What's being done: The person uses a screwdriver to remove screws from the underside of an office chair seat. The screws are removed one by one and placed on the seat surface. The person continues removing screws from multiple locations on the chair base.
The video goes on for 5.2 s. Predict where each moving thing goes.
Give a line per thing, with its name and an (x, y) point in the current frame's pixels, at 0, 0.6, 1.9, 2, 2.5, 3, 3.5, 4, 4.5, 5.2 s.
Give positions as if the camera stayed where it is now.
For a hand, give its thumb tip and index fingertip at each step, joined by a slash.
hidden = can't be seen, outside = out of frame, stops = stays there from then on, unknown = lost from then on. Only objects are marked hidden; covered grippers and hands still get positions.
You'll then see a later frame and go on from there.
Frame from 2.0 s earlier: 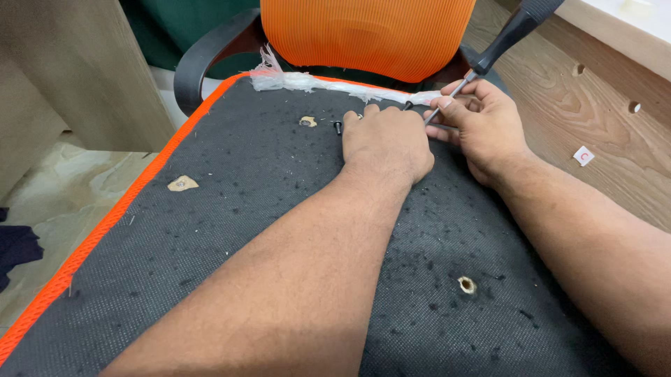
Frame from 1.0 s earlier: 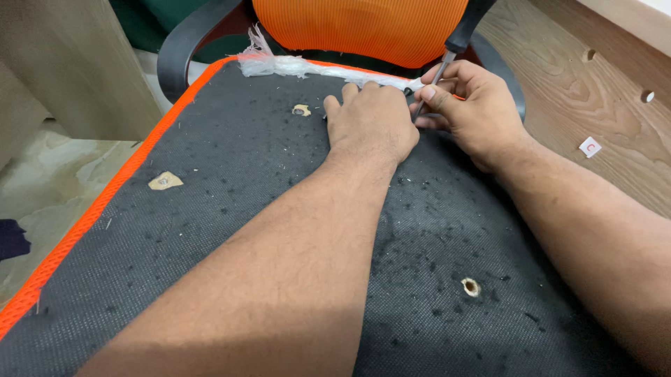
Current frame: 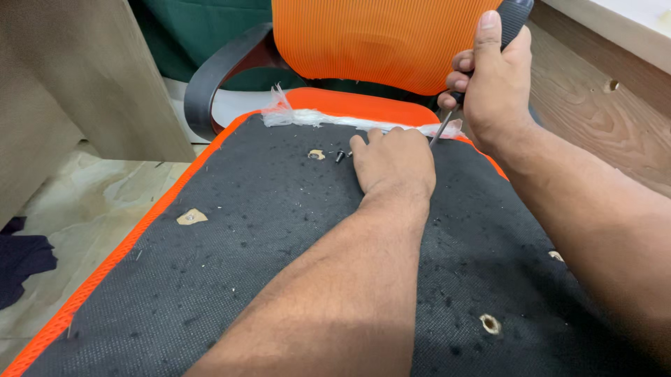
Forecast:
black-handled screwdriver: (477, 73) (467, 68) (470, 79) (477, 76) (468, 75) (461, 63) (483, 74) (479, 68) (476, 64) (471, 73)
left hand: (416, 161)/(412, 161) (414, 163)/(409, 158) (428, 171)/(411, 157) (427, 173)/(409, 159) (424, 170)/(416, 158) (432, 177)/(420, 167) (436, 162)/(422, 150) (433, 163)/(420, 157) (425, 158)/(419, 154) (429, 166)/(417, 153)
right hand: (493, 14)/(485, 28) outside/(480, 25) (454, 81)/(440, 90) (482, 76)/(460, 76) (466, 80)/(453, 75) (462, 64)/(447, 73) (481, 79)/(466, 84) (498, 34)/(472, 55) (494, 32)/(469, 63) (488, 16)/(479, 34)

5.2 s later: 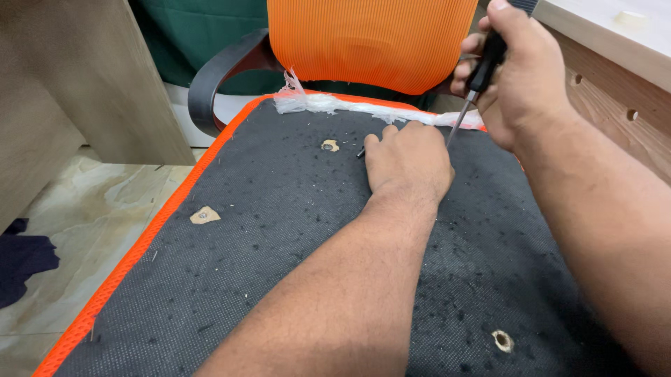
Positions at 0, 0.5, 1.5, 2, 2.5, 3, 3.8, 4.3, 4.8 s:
black-handled screwdriver: (483, 71) (484, 60) (478, 63) (479, 64) (479, 66) (476, 65) (484, 64) (486, 60) (477, 52)
left hand: (438, 167)/(424, 154) (438, 169)/(426, 156) (440, 172)/(425, 155) (436, 171)/(424, 158) (439, 175)/(423, 159) (444, 173)/(403, 148) (459, 184)/(405, 145) (458, 178)/(405, 138) (456, 168)/(404, 129)
right hand: (502, 12)/(492, 31) (467, 11)/(488, 48) (463, 9)/(481, 33) (459, 27)/(485, 50) (471, 11)/(477, 25) outside/(483, 9) outside/(498, 14) outside/(496, 7) outside/(485, 11)

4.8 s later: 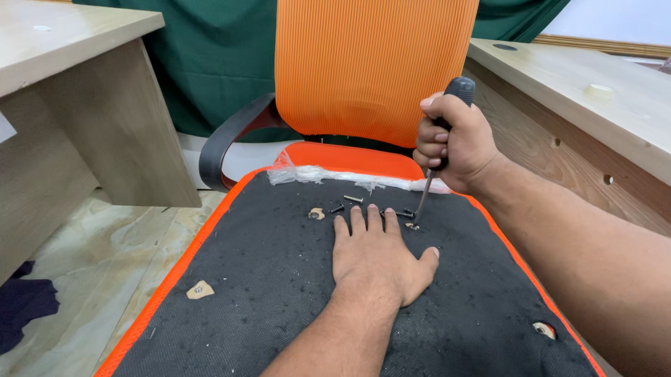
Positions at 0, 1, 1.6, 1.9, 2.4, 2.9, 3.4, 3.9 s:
black-handled screwdriver: (440, 152) (462, 157) (491, 179) (495, 183) (496, 174) (484, 174) (475, 175) (466, 178)
left hand: (430, 253)/(383, 211) (422, 251)/(394, 220) (416, 260)/(405, 248) (416, 260)/(405, 240) (418, 257)/(403, 241) (416, 261)/(412, 231) (414, 264)/(401, 246) (416, 257)/(400, 237)
right hand: (428, 103)/(444, 120) (430, 183)/(418, 184) (444, 188)/(433, 199) (446, 191)/(437, 204) (447, 194)/(446, 194) (444, 195)/(448, 195) (435, 200)/(444, 199) (427, 205)/(438, 205)

